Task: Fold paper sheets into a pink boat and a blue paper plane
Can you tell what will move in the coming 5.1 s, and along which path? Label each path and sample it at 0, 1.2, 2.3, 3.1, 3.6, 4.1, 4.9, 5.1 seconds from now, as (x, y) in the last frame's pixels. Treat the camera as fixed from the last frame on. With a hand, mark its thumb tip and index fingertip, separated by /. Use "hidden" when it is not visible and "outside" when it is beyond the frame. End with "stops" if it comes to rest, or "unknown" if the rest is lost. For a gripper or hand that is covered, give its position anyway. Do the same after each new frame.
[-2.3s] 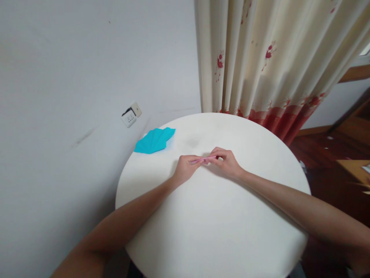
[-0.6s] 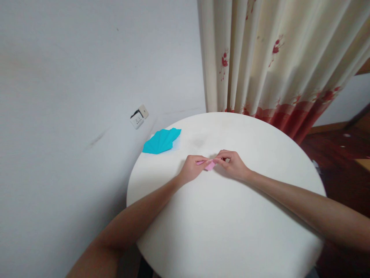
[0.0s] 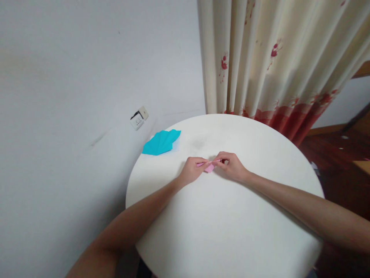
pink origami paper (boat): (209, 166) (210, 167) (208, 165) (211, 171) (210, 160) (208, 168) (212, 157) (214, 155)
left hand: (212, 163)/(212, 166) (212, 163)/(213, 166) (210, 162)/(211, 166) (214, 167)/(211, 176) (211, 159)/(211, 167) (213, 163)/(213, 167) (213, 160)/(212, 166) (212, 160)/(209, 169)
right hand: (213, 162)/(212, 165) (214, 161)/(214, 165) (214, 160)/(215, 163) (215, 160)/(215, 164) (211, 164)/(213, 168) (211, 168)/(216, 175) (213, 161)/(217, 167) (215, 158)/(220, 164)

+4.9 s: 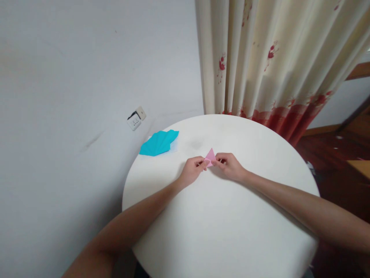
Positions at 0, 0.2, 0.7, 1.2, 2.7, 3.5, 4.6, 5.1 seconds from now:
pink origami paper (boat): (210, 158) (212, 155) (214, 151) (210, 157) (209, 159) (207, 163) (207, 160) (208, 160)
left hand: (211, 160)/(210, 166) (210, 160)/(207, 170) (207, 159)/(207, 166) (206, 156)/(209, 160) (208, 159)/(211, 167) (208, 160)/(212, 158) (210, 162)/(205, 149) (213, 167)/(210, 164)
right hand: (211, 161)/(215, 167) (213, 158)/(218, 165) (217, 151)/(220, 160) (213, 158)/(217, 165) (214, 158)/(211, 160) (209, 163)/(207, 167) (212, 162)/(209, 157) (210, 162)/(216, 168)

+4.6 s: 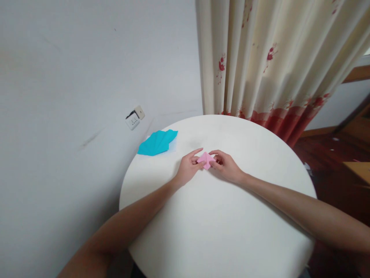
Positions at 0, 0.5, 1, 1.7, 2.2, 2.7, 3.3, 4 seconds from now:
pink origami paper (boat): (206, 160) (206, 160) (207, 162) (210, 166) (212, 160) (211, 160) (211, 159) (209, 167)
left hand: (208, 162)/(204, 150) (212, 167)/(208, 164) (211, 165)/(208, 167) (208, 158)/(208, 170) (213, 167)/(210, 170) (209, 161)/(207, 170) (206, 158)/(205, 169) (212, 166)/(209, 170)
right hand: (210, 163)/(208, 158) (209, 162)/(214, 168) (209, 161)/(214, 169) (210, 162)/(214, 168) (212, 157)/(217, 165) (211, 158)/(216, 165) stops

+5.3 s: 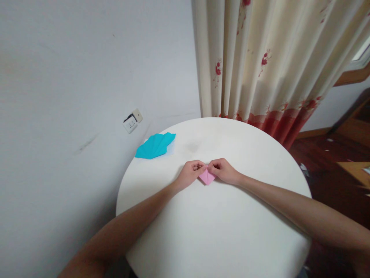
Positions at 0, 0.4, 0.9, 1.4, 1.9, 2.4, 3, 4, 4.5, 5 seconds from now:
pink origami paper (boat): (207, 175) (207, 177) (207, 177) (204, 165) (203, 157) (203, 152) (203, 163) (203, 166) (204, 166) (205, 164)
left hand: (209, 167)/(207, 169) (208, 169)/(206, 171) (208, 169)/(206, 170) (198, 158)/(197, 160) (192, 152)/(191, 153) (189, 151)/(188, 152) (194, 155)/(194, 154) (203, 170)/(205, 162) (202, 170)/(204, 172) (201, 166)/(203, 169)
right hand: (208, 169)/(210, 175) (210, 171)/(212, 177) (211, 170)/(213, 177) (215, 160)/(213, 165) (218, 154)/(216, 156) (220, 150)/(217, 152) (218, 154)/(215, 156) (210, 169)/(205, 167) (210, 167)/(208, 167) (209, 168)/(214, 170)

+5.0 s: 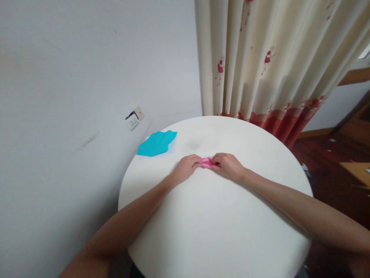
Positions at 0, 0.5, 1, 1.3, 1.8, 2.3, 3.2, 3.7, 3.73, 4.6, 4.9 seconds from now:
pink origami paper (boat): (206, 162) (205, 162) (206, 162) (205, 163) (205, 163) (205, 163) (210, 154) (245, 128) (246, 128) (250, 127) (251, 127)
left hand: (202, 164)/(204, 166) (204, 164)/(203, 163) (205, 164)/(205, 163) (204, 166)/(205, 167) (194, 164)/(205, 166) (194, 154)/(196, 153) (194, 152)/(196, 150) (195, 153)/(197, 151) stops
right hand: (210, 166)/(215, 168) (211, 165)/(213, 168) (210, 165)/(211, 166) (211, 166)/(210, 165) (211, 167)/(210, 163) (214, 165)/(213, 161) (220, 156)/(218, 158) (252, 131)/(249, 132) (253, 131)/(250, 132) (263, 123)/(260, 123) (254, 129)/(255, 127)

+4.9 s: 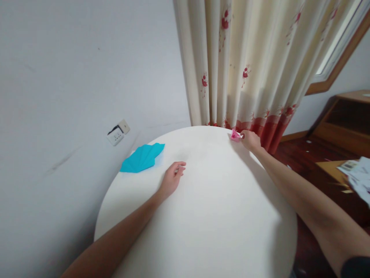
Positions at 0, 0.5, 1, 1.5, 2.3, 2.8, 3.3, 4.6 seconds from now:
creased blue paper sheet: (142, 158) (142, 158) (142, 158) (142, 158) (140, 160) (141, 159) (162, 149) (190, 164)
left hand: (184, 167)/(186, 165) (184, 166)/(186, 165) (185, 167)/(187, 166) (184, 171)/(188, 170) (159, 161)/(159, 157) (164, 166)/(157, 162) (173, 169)/(171, 155) (186, 171)/(184, 161)
right hand: (239, 138)/(240, 136) (240, 138)/(241, 136) (212, 149)/(213, 151) (202, 170)/(204, 173) (203, 171)/(204, 174) (203, 171)/(204, 174) (204, 169)/(204, 172) (197, 177)/(192, 164)

